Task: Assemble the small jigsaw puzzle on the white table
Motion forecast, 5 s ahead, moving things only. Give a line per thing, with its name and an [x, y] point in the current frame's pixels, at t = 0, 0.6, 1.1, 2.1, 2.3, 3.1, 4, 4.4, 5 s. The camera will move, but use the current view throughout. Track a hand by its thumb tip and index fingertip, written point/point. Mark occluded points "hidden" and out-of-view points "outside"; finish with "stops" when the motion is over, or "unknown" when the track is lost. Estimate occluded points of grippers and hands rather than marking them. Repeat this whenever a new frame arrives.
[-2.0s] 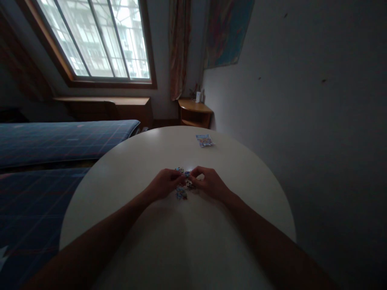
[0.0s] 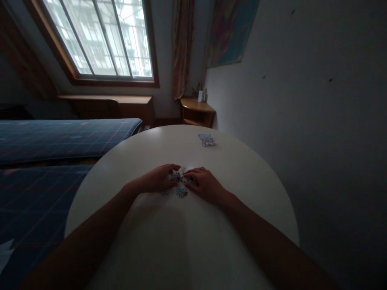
left hand: [176, 183]/[180, 169] [175, 183]/[181, 179] [173, 183]/[174, 179] [163, 184]/[161, 177] [159, 189]/[159, 185] [176, 181]/[177, 180] [177, 181]/[179, 178] [176, 178]/[180, 176] [185, 179]/[187, 180]
right hand: [186, 185]/[183, 177] [194, 178]/[188, 174] [194, 181]/[191, 173] [197, 181]/[191, 173] [197, 180]/[189, 173] [197, 182]/[188, 173] [194, 184]/[190, 183] [196, 178]/[191, 177] [197, 181]/[192, 181]

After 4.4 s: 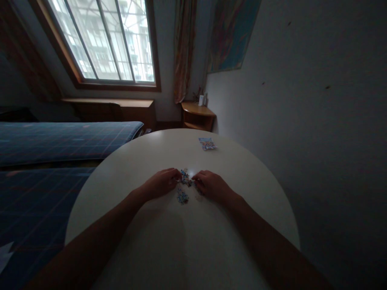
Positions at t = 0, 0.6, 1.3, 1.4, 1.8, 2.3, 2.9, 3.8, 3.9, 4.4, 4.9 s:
pile of small jigsaw pieces: [184, 183] [186, 186] [190, 186] [192, 186] [192, 187] [191, 183] [194, 182] [189, 183] stops
left hand: [176, 182]/[181, 180] [185, 183]/[187, 184] [192, 190]/[192, 186] [192, 190]/[191, 187] [189, 188]/[190, 182] [190, 189]/[191, 173] [186, 180]/[189, 175] [190, 186]/[190, 170] [190, 184]/[192, 170] [183, 186]/[187, 179] [182, 180]/[187, 179]
right hand: [196, 182]/[192, 181] [197, 185]/[192, 185] [198, 187]/[197, 184] [198, 187]/[197, 184] [199, 186]/[196, 182] [192, 194]/[191, 174] [212, 199]/[205, 176] [186, 196]/[183, 180] [188, 190]/[185, 179] [199, 184]/[195, 177] [200, 178]/[195, 174]

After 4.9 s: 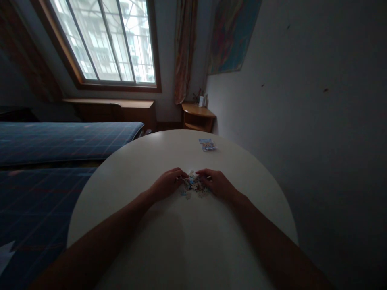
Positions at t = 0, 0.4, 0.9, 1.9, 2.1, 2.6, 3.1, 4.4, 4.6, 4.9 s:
pile of small jigsaw pieces: [192, 184] [193, 184] [189, 182] [188, 180] [189, 183] [189, 183] [189, 182] [193, 184] [188, 183] [181, 181]
left hand: [182, 180]/[187, 179] [171, 187]/[175, 174] [182, 185]/[183, 182] [190, 185]/[193, 171] [185, 188]/[189, 174] [187, 186]/[186, 181] [187, 186]/[183, 184] [227, 188]/[225, 179] [216, 184]/[218, 178] [203, 180]/[203, 173]
right hand: [200, 179]/[195, 174] [210, 197]/[205, 174] [190, 202]/[189, 174] [190, 183]/[188, 172] [187, 196]/[185, 176] [191, 187]/[192, 182] [192, 186]/[197, 187] [239, 153]/[222, 158] [238, 154]/[222, 159] [235, 154]/[219, 160]

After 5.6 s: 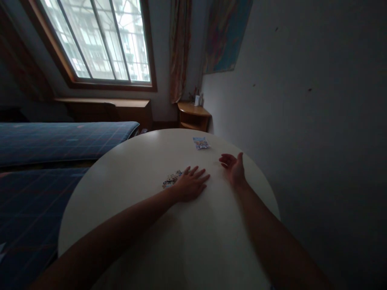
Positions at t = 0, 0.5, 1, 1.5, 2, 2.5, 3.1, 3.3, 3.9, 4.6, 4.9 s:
pile of small jigsaw pieces: [174, 179] [165, 176] [152, 172] [147, 168] [145, 165] [143, 163] [146, 163] stops
small puzzle picture card: [201, 143] [201, 143] [201, 143] [201, 143] [201, 143] [201, 143] [184, 145] stops
left hand: [206, 186]/[210, 176] [181, 171]/[186, 165] [169, 165]/[173, 162] [170, 170]/[169, 159] [166, 161]/[168, 155] [164, 159]/[164, 158] [175, 164]/[178, 163] [180, 169]/[181, 168] [184, 179]/[184, 167] stops
right hand: [244, 151]/[224, 156] [228, 151]/[211, 161] [227, 151]/[211, 161] [225, 152]/[210, 162] [214, 155]/[206, 161] [196, 156]/[199, 145] [178, 159]/[183, 151] [186, 163]/[188, 156] [190, 174]/[192, 164] stops

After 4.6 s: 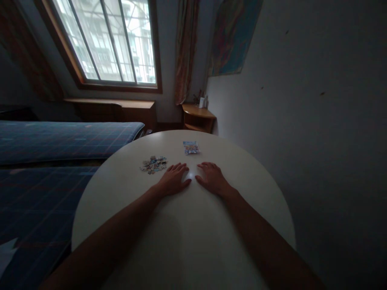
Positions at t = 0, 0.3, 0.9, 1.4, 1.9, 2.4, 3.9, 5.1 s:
pile of small jigsaw pieces: [154, 164] [154, 164] [154, 164] [154, 164] [154, 162] [167, 164] [189, 176] [187, 177]
left hand: [189, 180]/[189, 170] [188, 178]/[188, 169] [189, 179]/[188, 169] [181, 169]/[178, 159] [166, 159]/[155, 152] [177, 166]/[174, 158] [180, 183]/[180, 179] [176, 181]/[179, 179]
right hand: [197, 176]/[198, 166] [196, 176]/[198, 168] [197, 176]/[199, 167] [197, 176]/[199, 167] [197, 176]/[199, 167] [196, 176]/[198, 167] [197, 180]/[198, 179] [194, 176]/[194, 174]

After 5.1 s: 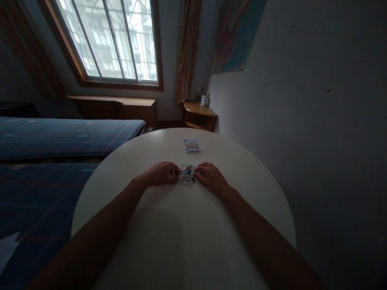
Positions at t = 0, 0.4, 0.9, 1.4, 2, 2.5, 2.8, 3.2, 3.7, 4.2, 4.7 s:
left hand: [176, 179]/[179, 177] [177, 178]/[180, 176] [177, 176]/[180, 175] [178, 175]/[179, 176] [178, 171]/[180, 172] [170, 163]/[171, 163] [168, 164]/[169, 165] [174, 172]/[173, 168] [175, 173]/[173, 172] [183, 174]/[181, 173] [186, 172]/[184, 172]
right hand: [195, 174]/[194, 172] [195, 173]/[194, 172] [194, 173]/[192, 172] [195, 170]/[194, 171] [207, 168]/[207, 170] [201, 169]/[200, 169] [197, 174]/[195, 173] [197, 174]/[196, 173] [196, 174]/[195, 173] [190, 176]/[188, 170] [189, 173]/[189, 172]

